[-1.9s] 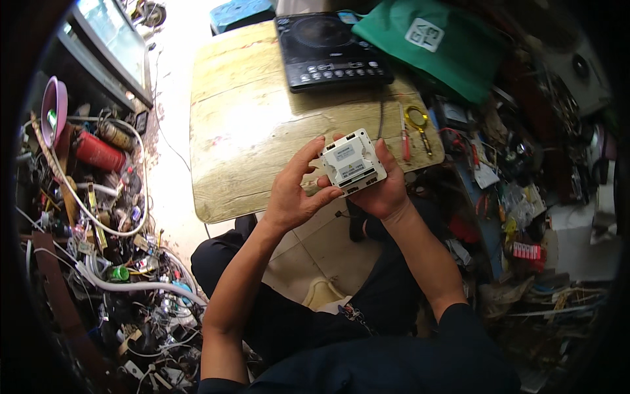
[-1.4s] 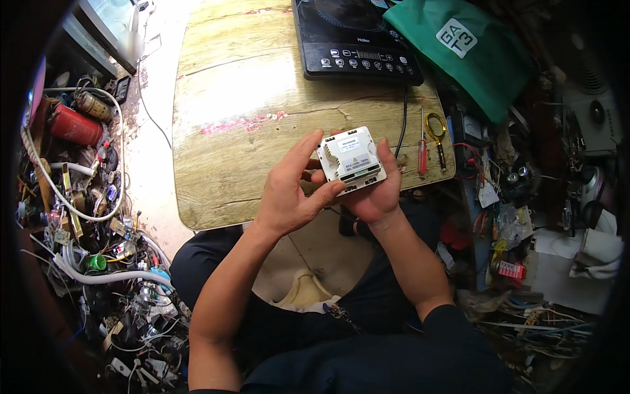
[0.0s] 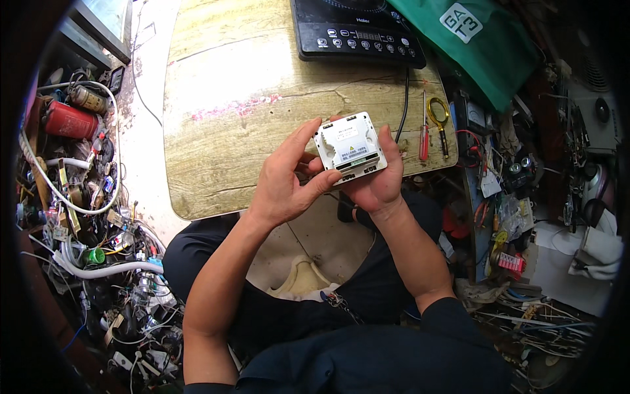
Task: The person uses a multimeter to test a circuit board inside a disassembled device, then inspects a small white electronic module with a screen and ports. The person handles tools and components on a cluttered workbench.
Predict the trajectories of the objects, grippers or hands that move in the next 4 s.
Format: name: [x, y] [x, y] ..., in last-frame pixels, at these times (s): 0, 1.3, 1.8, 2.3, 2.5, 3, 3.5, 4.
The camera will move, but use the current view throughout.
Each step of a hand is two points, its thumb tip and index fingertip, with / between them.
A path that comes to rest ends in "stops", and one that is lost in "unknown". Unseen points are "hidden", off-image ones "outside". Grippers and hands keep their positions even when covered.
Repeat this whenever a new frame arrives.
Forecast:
white electronic module with screen: [350, 148] [337, 146] stops
left hand: [337, 176]/[317, 121] [309, 140]/[312, 131] [308, 139]/[311, 134] stops
right hand: [390, 124]/[334, 117] [387, 132]/[321, 135] [384, 132]/[321, 136] stops

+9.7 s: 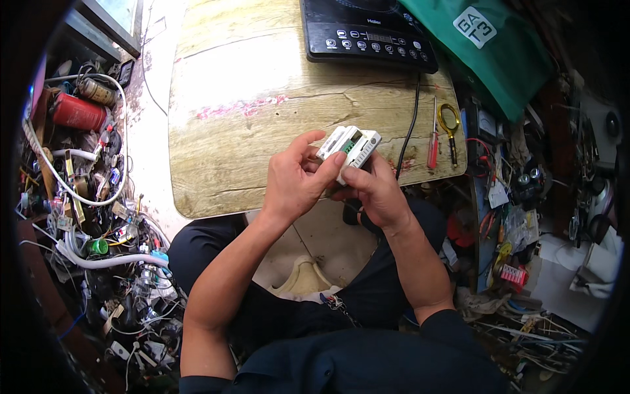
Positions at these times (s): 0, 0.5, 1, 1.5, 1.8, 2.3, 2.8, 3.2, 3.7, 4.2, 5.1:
white electronic module with screen: [349, 151] [349, 153] [351, 159] [348, 156] [348, 157] [344, 154] [346, 147] [355, 142] [339, 149] [337, 145] [343, 148]
left hand: [339, 156]/[327, 139] [339, 160]/[330, 137] [349, 173]/[332, 140] [342, 165]/[326, 139] [342, 167]/[329, 139] [328, 164]/[314, 138] [335, 160]/[327, 136] [330, 159]/[323, 134] [308, 141]/[327, 138] [306, 140]/[333, 137] [313, 143]/[336, 135]
right hand: [345, 166]/[342, 145] [358, 153]/[349, 138] [393, 139]/[356, 132] [371, 149]/[352, 131] [376, 145]/[353, 128] [358, 163]/[353, 131] [348, 165]/[355, 125] [351, 170]/[367, 118] [341, 179]/[363, 116] [338, 178]/[368, 114] [344, 171]/[368, 112]

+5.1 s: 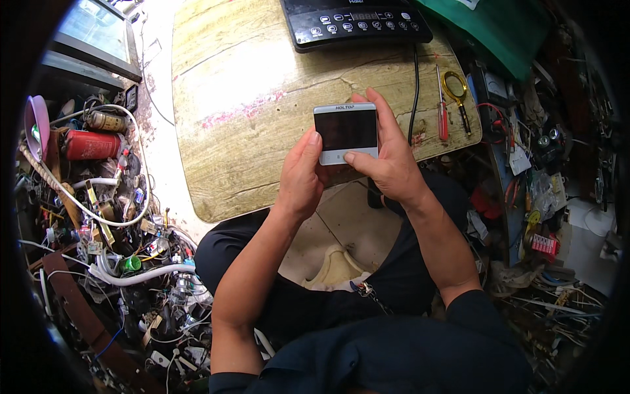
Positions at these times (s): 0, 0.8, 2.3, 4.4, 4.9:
white electronic module with screen: [346, 133] [353, 132] [362, 144] [347, 138] [339, 136]
left hand: [315, 132]/[339, 121] [322, 134]/[344, 124] [301, 136]/[350, 127] unknown
right hand: [351, 155]/[366, 92] [337, 155]/[370, 94] [345, 137]/[375, 104] [390, 105]/[358, 100] [377, 123]/[358, 96]

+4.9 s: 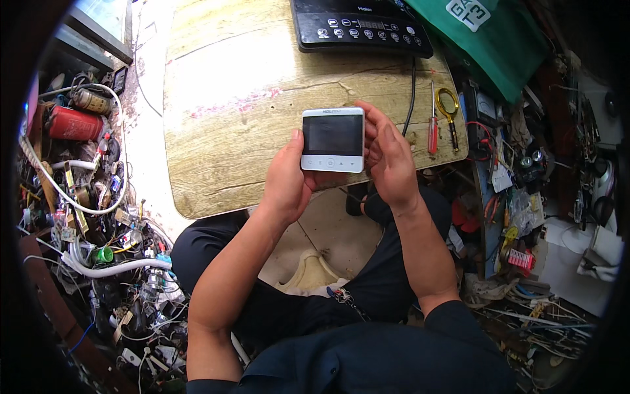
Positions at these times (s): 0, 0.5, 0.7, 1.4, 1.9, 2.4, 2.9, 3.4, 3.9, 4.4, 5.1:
white electronic module with screen: [333, 140] [330, 142] [322, 150] [325, 156] [320, 155] [315, 154] [309, 152] [309, 152] [310, 152] [312, 151] [319, 149]
left hand: [295, 130]/[328, 129] [307, 132]/[336, 139] [296, 126]/[335, 139] [303, 131]/[341, 132] [291, 130]/[337, 126] [281, 125]/[334, 112] [269, 125]/[322, 106] [267, 125]/[322, 107] [267, 126]/[323, 107] [271, 124]/[325, 109] [278, 124]/[333, 116]
right hand: [375, 131]/[356, 102] [320, 181]/[344, 112] [320, 183]/[337, 121] [322, 191]/[333, 127] [324, 191]/[333, 124] [324, 199]/[341, 117] [320, 205]/[337, 112] [318, 205]/[339, 114] [322, 200]/[340, 114] [324, 197]/[340, 114] [329, 187]/[343, 112]

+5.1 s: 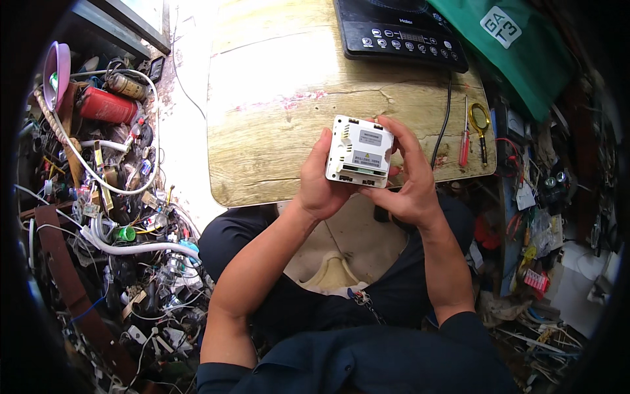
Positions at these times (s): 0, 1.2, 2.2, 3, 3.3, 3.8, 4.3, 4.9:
left hand: [323, 124]/[375, 122] [329, 128]/[377, 126] [334, 129]/[380, 127] stops
right hand: [366, 189]/[385, 119] [373, 188]/[389, 122] [377, 191]/[396, 124] [378, 189]/[398, 121] [378, 190]/[396, 125] [377, 190]/[398, 124] [375, 192]/[405, 121] [375, 193]/[411, 117]

